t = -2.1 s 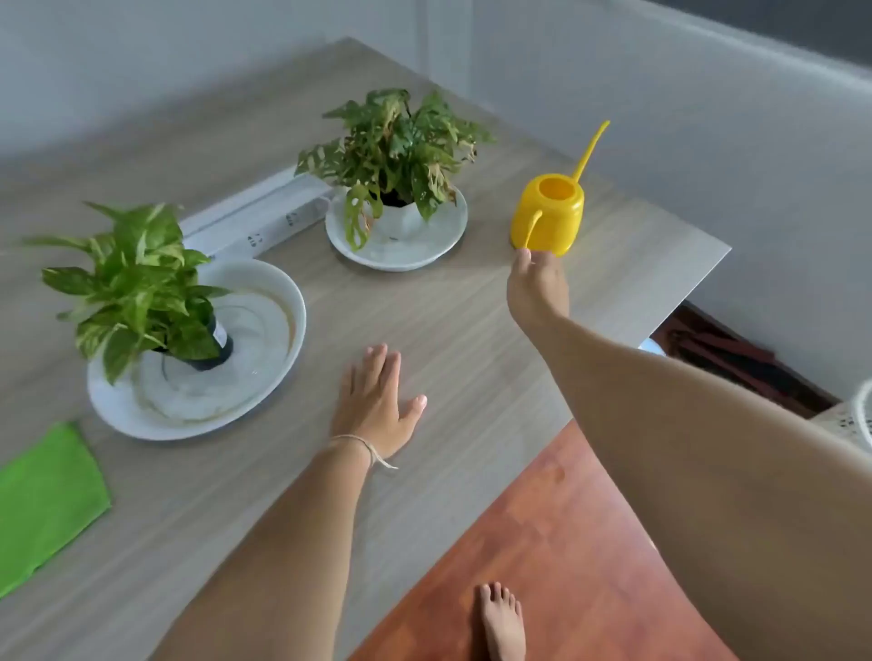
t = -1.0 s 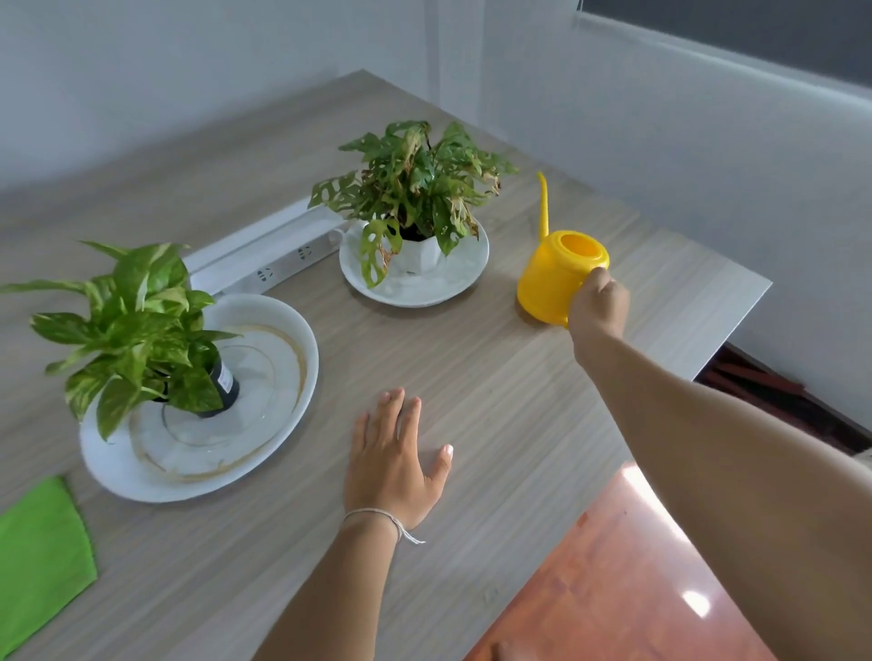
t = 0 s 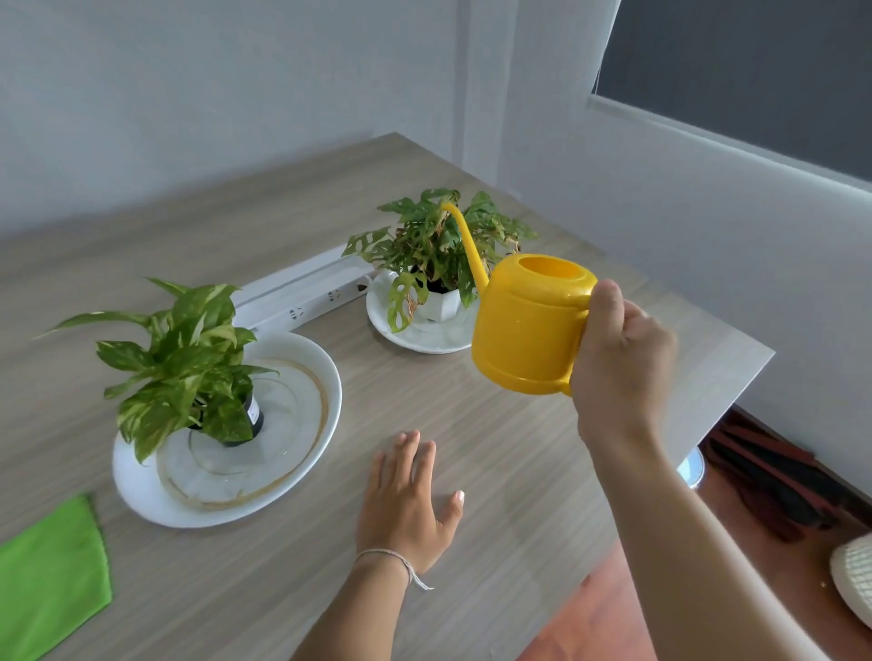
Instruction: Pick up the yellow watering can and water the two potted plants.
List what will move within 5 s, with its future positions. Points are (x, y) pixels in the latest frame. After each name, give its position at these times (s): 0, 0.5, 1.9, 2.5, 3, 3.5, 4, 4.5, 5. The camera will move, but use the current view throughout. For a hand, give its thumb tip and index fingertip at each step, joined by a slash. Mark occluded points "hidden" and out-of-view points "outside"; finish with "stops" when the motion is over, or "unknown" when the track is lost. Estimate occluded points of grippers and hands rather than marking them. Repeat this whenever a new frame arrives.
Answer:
yellow watering can: (533, 324) (528, 334) (522, 301) (511, 293) (527, 303) (534, 357) (503, 373) (369, 466) outside
left hand: (457, 494)/(428, 450) (456, 495)/(428, 451) (458, 494)/(429, 449) (459, 497)/(431, 453) (458, 496)/(431, 450) (461, 500)/(433, 453) (458, 491)/(433, 450) (296, 566)/(284, 534) (230, 642)/(202, 611)
right hand: (608, 283)/(617, 347) (599, 265)/(613, 336) (601, 223)/(619, 295) (588, 217)/(606, 285) (604, 238)/(619, 305) (608, 357)/(606, 403) (572, 379)/(571, 426) (462, 454)/(463, 519) (279, 553)/outside

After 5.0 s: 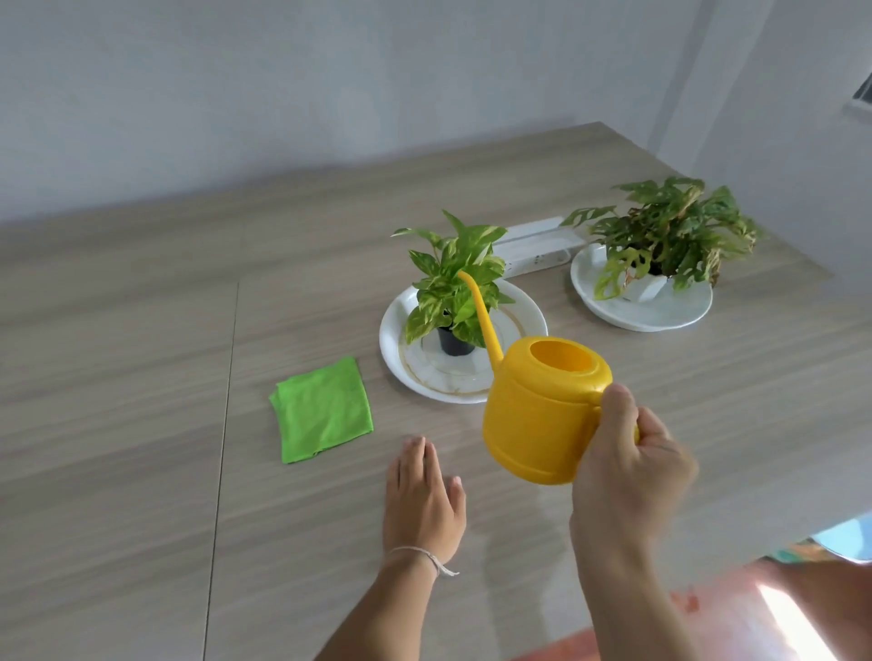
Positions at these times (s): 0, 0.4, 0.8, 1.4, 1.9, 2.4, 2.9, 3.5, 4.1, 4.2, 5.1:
yellow watering can: (546, 410) (524, 375) (508, 340) (514, 330) (539, 342) (528, 307) (536, 354) (531, 321) (522, 360) (531, 369) (784, 391)
left hand: (453, 482)/(427, 458) (449, 483)/(428, 462) (450, 484)/(428, 462) (451, 483)/(428, 459) (450, 483)/(427, 458) (451, 483)/(427, 457) (450, 481)/(427, 457) (451, 482)/(428, 456) (450, 480)/(427, 456) (449, 479)/(427, 455) (541, 465)/(521, 431)
right hand: (622, 388)/(623, 459) (617, 343)/(627, 416) (614, 294)/(601, 378) (606, 278)/(619, 354) (639, 280)/(656, 366) (623, 245)/(642, 330) (639, 304)/(656, 385) (632, 273)/(646, 357) (613, 333)/(622, 406) (617, 352)/(634, 418) (828, 427)/(815, 456)

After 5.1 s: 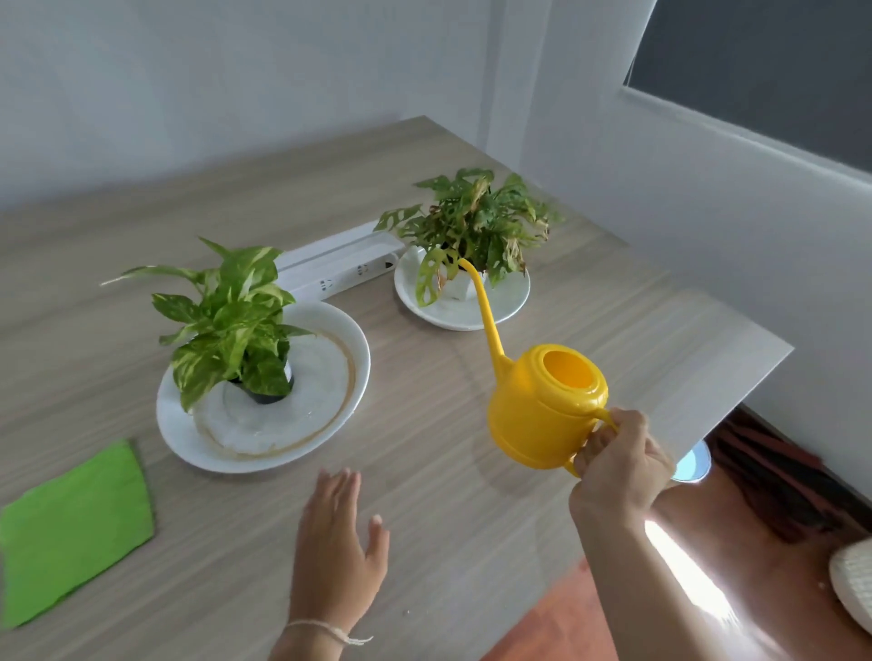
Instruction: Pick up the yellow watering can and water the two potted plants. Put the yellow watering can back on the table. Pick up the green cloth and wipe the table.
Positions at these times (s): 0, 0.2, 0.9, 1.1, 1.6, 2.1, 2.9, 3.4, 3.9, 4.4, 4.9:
yellow watering can: (548, 406) (588, 378) (597, 325) (592, 323) (599, 317) (600, 315) (561, 333) stops
green cloth: (72, 526) (72, 526) (72, 526) (72, 526) (72, 526) (72, 526) (72, 526) (72, 526) (147, 527) (225, 586) (213, 520)
left hand: (371, 517)/(349, 479) (443, 467)/(417, 436) (449, 466)/(422, 433) (449, 466)/(423, 435) (447, 467)/(421, 434) (449, 465)/(423, 432) (316, 548)/(299, 506) outside/(90, 652) outside/(79, 659) outside outside/(90, 655)
right hand: (613, 415)/(604, 452) (648, 385)/(638, 413) (641, 323)/(634, 341) (634, 319)/(634, 339) (651, 308)/(641, 327) (650, 315)/(637, 329) (370, 481)/(375, 442) (57, 595)/(45, 549) (171, 576)/(154, 569) (183, 644)/(181, 589) (97, 559)/(131, 491)

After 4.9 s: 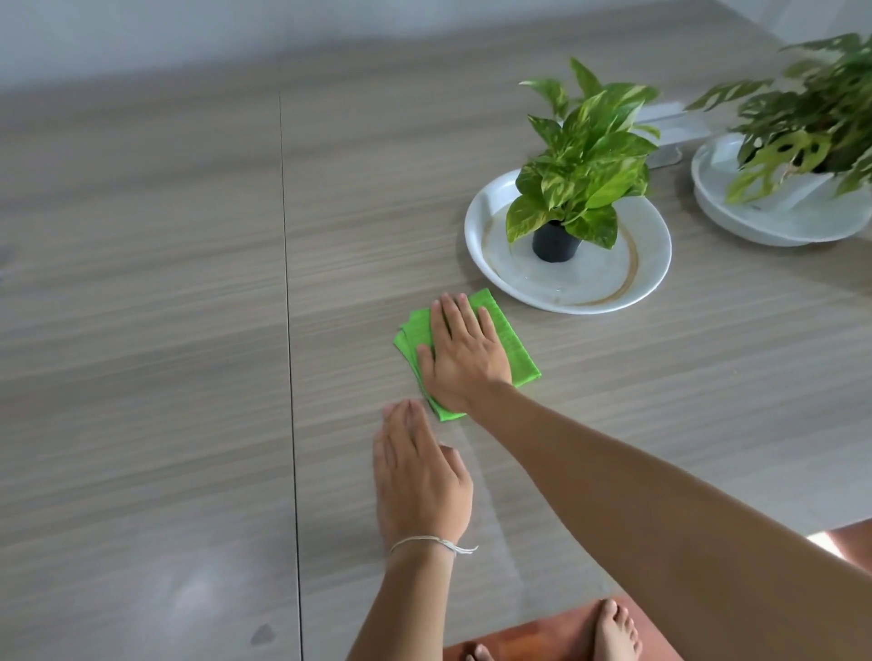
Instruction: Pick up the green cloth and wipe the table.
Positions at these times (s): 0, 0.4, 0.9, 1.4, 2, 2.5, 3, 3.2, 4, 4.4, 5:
green cloth: (466, 354) (529, 416) (695, 449) (676, 361) (535, 512) (742, 373) (691, 362) (619, 443) (665, 376) (675, 332) (733, 440)
left hand: (431, 447)/(415, 412) (433, 450)/(415, 409) (437, 454)/(417, 420) (440, 449)/(419, 414) (436, 449)/(421, 412) (432, 452)/(421, 414) (435, 448)/(420, 414) (441, 450)/(425, 414) (443, 451)/(423, 415) (435, 449)/(420, 413) (735, 559)/(627, 434)
right hand: (423, 344)/(441, 301) (491, 414)/(516, 366) (655, 429)/(692, 390) (643, 344)/(682, 316) (499, 507)/(532, 447) (703, 343)/(738, 317) (653, 338)/(694, 311) (585, 422)/(624, 384) (629, 355)/(674, 322) (639, 309)/(682, 285) (709, 427)/(748, 382)

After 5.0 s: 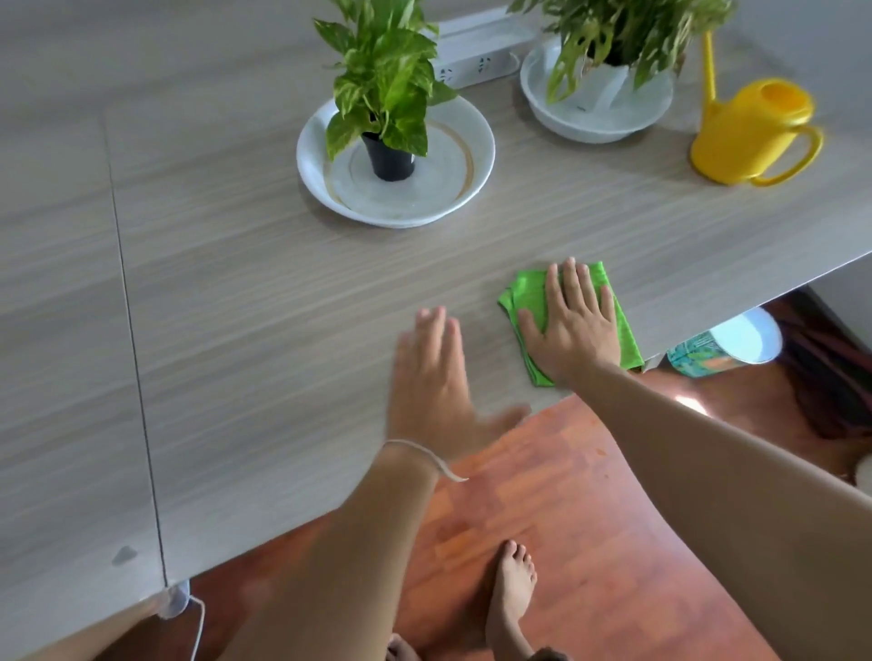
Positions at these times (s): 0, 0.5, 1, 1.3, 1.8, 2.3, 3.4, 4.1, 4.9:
green cloth: (570, 323) (604, 297) (594, 251) (567, 217) (541, 211) (602, 330) (536, 217) (578, 293) (610, 221)
left hand: (525, 406)/(447, 323) (541, 414)/(479, 335) (526, 377)/(475, 328) (523, 378)/(474, 330) (519, 372)/(475, 325) (475, 318)/(442, 290) (472, 315)/(445, 287) (459, 317)/(443, 288) (459, 314)/(446, 285)
right hand: (525, 308)/(560, 265) (559, 280)/(594, 242) (552, 238)/(582, 201) (526, 206)/(555, 171) (501, 203)/(535, 170) (557, 317)/(593, 279) (498, 208)/(523, 176) (545, 271)/(582, 242) (577, 203)/(622, 182)

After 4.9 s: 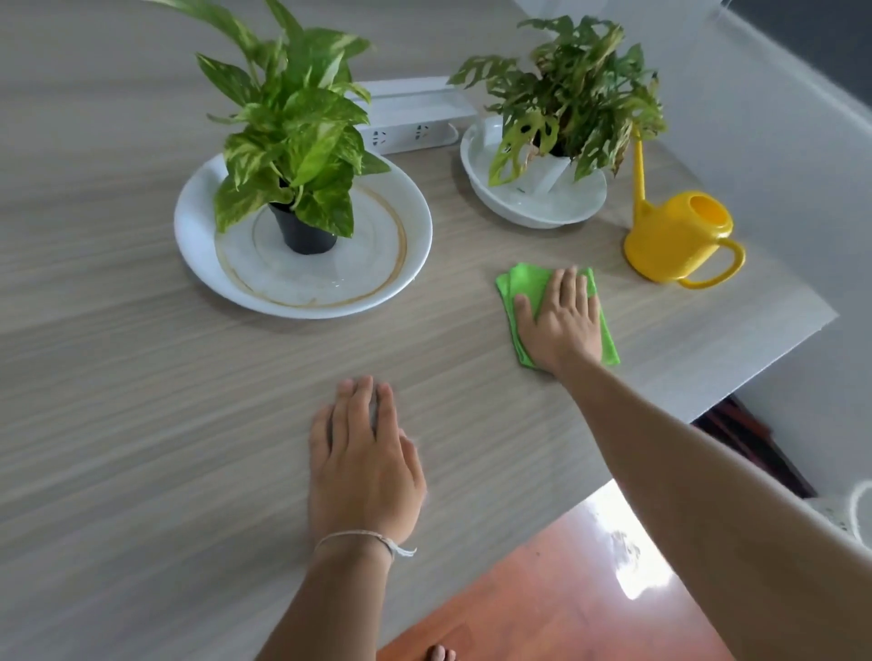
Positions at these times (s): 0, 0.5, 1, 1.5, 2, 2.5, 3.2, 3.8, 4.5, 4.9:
green cloth: (556, 315) (506, 497) (535, 344) (524, 307) (511, 469) (630, 378) (596, 418) (573, 319) (588, 265) (579, 379)
right hand: (523, 294)/(567, 274) (460, 483)/(507, 427) (495, 323)/(543, 293) (488, 288)/(532, 261) (465, 447)/(519, 402) (594, 351)/(637, 327) (557, 394)/(600, 364) (538, 297)/(580, 271) (555, 240)/(598, 225) (540, 356)/(584, 326)

